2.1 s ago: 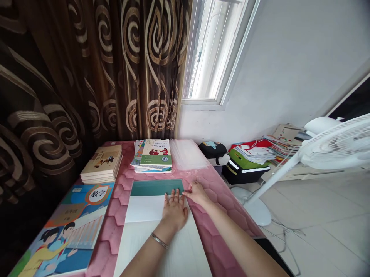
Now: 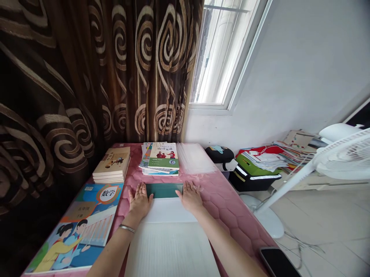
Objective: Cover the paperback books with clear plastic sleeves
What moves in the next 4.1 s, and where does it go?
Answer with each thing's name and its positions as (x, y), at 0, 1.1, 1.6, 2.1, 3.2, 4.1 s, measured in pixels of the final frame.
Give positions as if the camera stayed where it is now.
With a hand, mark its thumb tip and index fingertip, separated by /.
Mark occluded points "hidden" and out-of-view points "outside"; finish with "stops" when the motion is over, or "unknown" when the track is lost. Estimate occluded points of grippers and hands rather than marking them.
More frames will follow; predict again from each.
teal paperback book in clear plastic sleeve: (168, 224) (167, 223) (169, 224) (182, 222) (185, 212) (158, 214)
left hand: (150, 194)/(145, 185) (178, 241)/(183, 225) unknown
right hand: (177, 190)/(183, 183) (165, 188)/(167, 183) (169, 181)/(170, 180) (204, 197)/(214, 199) (222, 196)/(212, 204) (159, 208)/(157, 196)

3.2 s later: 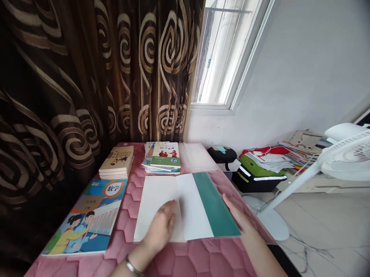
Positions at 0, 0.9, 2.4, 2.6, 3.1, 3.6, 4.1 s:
teal paperback book in clear plastic sleeve: (185, 206) (160, 207) (162, 206) (162, 206) (162, 206) (161, 206) (166, 208)
left hand: (171, 212)/(176, 202) (170, 229)/(181, 221) (147, 222)/(143, 206) (147, 222)/(143, 206) (148, 222)/(145, 205) (142, 217)/(144, 207) (144, 218)/(149, 208)
right hand: (221, 193)/(212, 200) (161, 201)/(159, 191) (140, 197)/(138, 187) (139, 183)/(143, 175) (164, 191)/(170, 181) (174, 220)/(175, 205) (186, 226)/(181, 213)

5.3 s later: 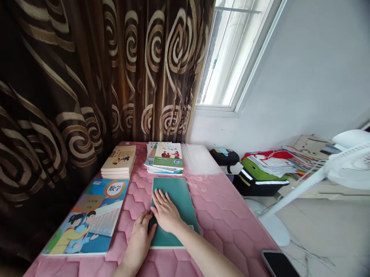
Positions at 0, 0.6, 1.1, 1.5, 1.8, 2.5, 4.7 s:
left hand: (152, 223)/(154, 215) (151, 233)/(153, 216) (152, 235)/(152, 215) (151, 238)/(152, 217) (147, 227)/(152, 218) (149, 226)/(153, 218) (167, 211)/(163, 203)
right hand: (152, 207)/(152, 194) (168, 223)/(163, 206) (157, 227)/(153, 207) (151, 188)/(152, 179) (148, 197)/(152, 186) (168, 231)/(167, 211) unknown

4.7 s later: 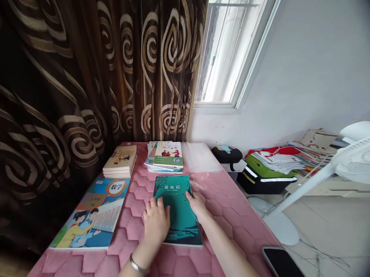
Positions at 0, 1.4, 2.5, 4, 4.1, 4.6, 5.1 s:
teal paperback book in clear plastic sleeve: (175, 208) (170, 200) stops
left hand: (165, 208)/(162, 201) (164, 183)/(161, 176) (156, 233)/(158, 210) (169, 232)/(177, 221) (170, 231)/(178, 220) (151, 230)/(155, 220) (149, 230)/(155, 220)

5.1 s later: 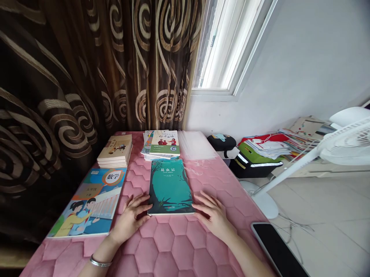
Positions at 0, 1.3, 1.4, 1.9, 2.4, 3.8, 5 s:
teal paperback book in clear plastic sleeve: (170, 185) (170, 185) (170, 185) (168, 186) (161, 190) (171, 176) (171, 178)
left hand: (148, 215)/(153, 206) (146, 215)/(150, 207) (146, 216)/(150, 207) (149, 215)/(153, 203) (131, 212)/(137, 201) (146, 180)/(148, 177) (146, 190)/(146, 184)
right hand: (197, 212)/(191, 206) (196, 212)/(191, 207) (196, 212)/(191, 207) (187, 195)/(182, 188) (180, 178)/(180, 173) (194, 179)/(193, 183) (196, 185)/(194, 182)

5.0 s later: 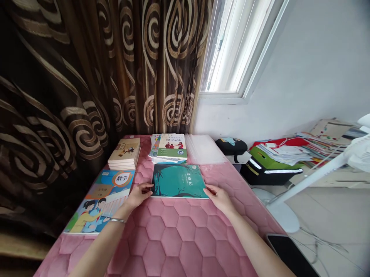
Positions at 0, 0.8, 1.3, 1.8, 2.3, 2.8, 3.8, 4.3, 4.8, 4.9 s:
teal paperback book in clear plastic sleeve: (179, 181) (178, 180) (178, 180) (178, 180) (178, 180) (178, 180) (179, 181) (177, 183) (177, 198) (177, 196)
left hand: (154, 192)/(154, 186) (153, 193)/(162, 190) (172, 196)/(175, 192) (150, 195)/(153, 191) (152, 196)/(155, 193) (175, 196)/(178, 195) (160, 198)/(162, 194) (162, 194)/(168, 191) (151, 184)/(161, 180) (152, 182)/(161, 177)
right hand: (204, 189)/(202, 186) (203, 192)/(200, 186) (186, 195)/(186, 192) (209, 196)/(205, 193) (206, 196)/(203, 193) (180, 194)/(180, 193) (201, 185)/(197, 183) (188, 168)/(188, 169) (195, 201)/(203, 207) (194, 196)/(198, 201)

